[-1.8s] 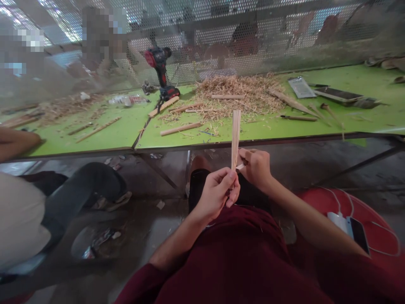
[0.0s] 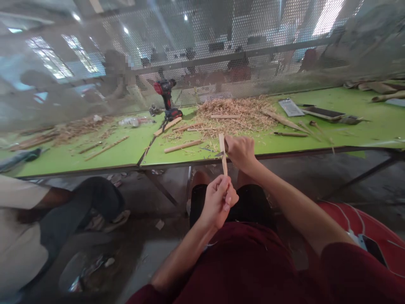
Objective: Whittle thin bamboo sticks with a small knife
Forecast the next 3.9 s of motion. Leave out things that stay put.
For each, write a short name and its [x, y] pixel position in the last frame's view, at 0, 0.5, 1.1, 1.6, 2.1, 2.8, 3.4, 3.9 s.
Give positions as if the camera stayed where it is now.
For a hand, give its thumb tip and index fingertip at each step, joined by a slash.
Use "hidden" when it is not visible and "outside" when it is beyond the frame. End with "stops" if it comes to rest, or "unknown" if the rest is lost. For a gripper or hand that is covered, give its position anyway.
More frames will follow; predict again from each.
thin flat bamboo stick: [224, 162] [218, 158] [211, 153] [219, 161] [224, 165] [231, 165] [230, 162] [235, 169]
small carving knife: [227, 152] [220, 144] [216, 135] [247, 123] [243, 149] [235, 158] [232, 165] [246, 155]
left hand: [230, 175]/[229, 187] [221, 169]/[220, 179] [211, 165]/[208, 171] [219, 170]/[219, 180] [227, 179]/[225, 188] [235, 182]/[234, 193] [238, 183]/[236, 193] [238, 187]/[237, 197]
right hand: [227, 141]/[226, 145] [222, 134]/[222, 137] [221, 127]/[221, 131] [245, 120]/[250, 123] [242, 151]/[246, 158] [236, 157]/[235, 160] [235, 152]/[233, 158] [247, 152]/[247, 159]

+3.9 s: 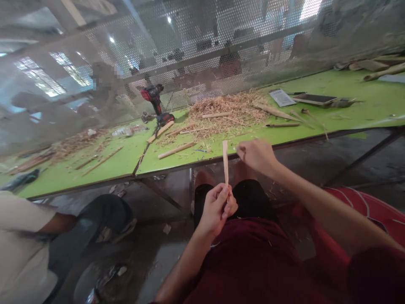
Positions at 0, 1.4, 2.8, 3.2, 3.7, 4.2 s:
thin flat bamboo stick: [226, 168] [223, 173] [227, 174] [230, 178] [223, 182] [228, 183]
small carving knife: [239, 151] [231, 167] [249, 158] [249, 166] [249, 170] [249, 174]
left hand: [230, 186]/[231, 196] [235, 188]/[232, 199] [234, 188]/[232, 199] [237, 195]/[234, 200] [222, 185]/[227, 194] [227, 190]/[228, 194]
right hand: [239, 148]/[241, 155] [234, 153]/[234, 157] [228, 158]/[240, 167] [230, 174]/[229, 176] [229, 176]/[230, 174] [230, 179]/[231, 182]

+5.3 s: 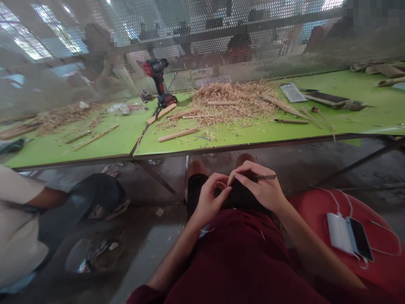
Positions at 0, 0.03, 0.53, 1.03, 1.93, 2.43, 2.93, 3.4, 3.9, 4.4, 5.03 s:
thin flat bamboo stick: [230, 181] [230, 181] [217, 166] [221, 136] [223, 129] [223, 126] [223, 122] [220, 121] [220, 121] [217, 121] [213, 121]
small carving knife: [259, 177] [259, 177] [251, 160] [252, 125] [241, 125] [237, 115] [223, 96] [225, 92] [227, 88] [219, 88] [219, 100]
left hand: [231, 186]/[231, 182] [231, 186]/[231, 180] [220, 169]/[224, 161] [225, 125]/[228, 120] [229, 123]/[235, 117] [225, 114]/[227, 109] [224, 107]/[227, 101] [219, 104]/[220, 98] [221, 103]/[223, 97] [217, 102]/[218, 94] [207, 103]/[208, 95]
right hand: [235, 173]/[233, 176] [234, 175]/[232, 177] [241, 171]/[238, 163] [246, 133]/[241, 120] [246, 133]/[236, 124] [249, 128]/[237, 129] [229, 60]/[238, 75] [231, 88]/[235, 92] [219, 71]/[225, 75] [220, 78]/[229, 81] [229, 106]/[221, 107]

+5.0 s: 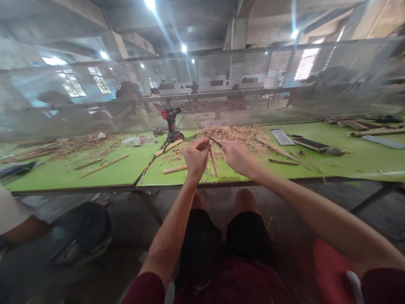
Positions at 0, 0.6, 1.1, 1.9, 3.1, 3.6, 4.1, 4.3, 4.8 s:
thin flat bamboo stick: [213, 159] [217, 160] [219, 160] [203, 167] [228, 197] [200, 184] [195, 186] [198, 182] [201, 186]
small carving knife: [218, 144] [222, 150] [224, 145] [239, 166] [237, 157] [232, 204] [225, 203] stops
left hand: [209, 145]/[209, 139] [215, 143]/[216, 140] [219, 145]/[221, 142] [173, 159]/[172, 155] [227, 217]/[226, 208] [212, 195]/[207, 191] [208, 192]/[205, 191] [210, 192]/[207, 189] [210, 194]/[206, 193]
right hand: [227, 149]/[220, 149] [231, 160]/[222, 155] [231, 152]/[224, 152] [234, 174]/[232, 174] [231, 165]/[231, 165] [232, 208]/[224, 207] [228, 208]/[221, 200] stops

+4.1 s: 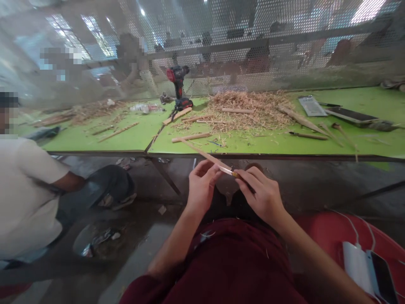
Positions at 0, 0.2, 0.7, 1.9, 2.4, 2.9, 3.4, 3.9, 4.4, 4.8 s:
thin flat bamboo stick: [206, 155] [209, 152] [212, 156] [208, 159] [208, 162] [221, 160] [226, 164] [228, 166] [217, 159] [226, 159]
small carving knife: [236, 175] [237, 175] [235, 174] [239, 170] [236, 177] [239, 181] [246, 176] [257, 159] [241, 181] [238, 184]
left hand: [220, 163]/[216, 162] [221, 163]/[218, 160] [221, 165]/[217, 164] [226, 170]/[222, 166] [228, 173]/[225, 171] [232, 179]/[230, 173] [238, 184]/[233, 173] [238, 185]/[235, 177] [232, 181]/[226, 174] [234, 183]/[230, 176]
right hand: [239, 180]/[233, 172] [240, 180]/[231, 172] [240, 179]/[232, 171] [236, 175]/[235, 176] [241, 178]/[237, 180] [240, 183]/[242, 190] [241, 181]/[241, 185] [245, 164]/[253, 176] [237, 184]/[235, 186] [236, 187]/[238, 191]

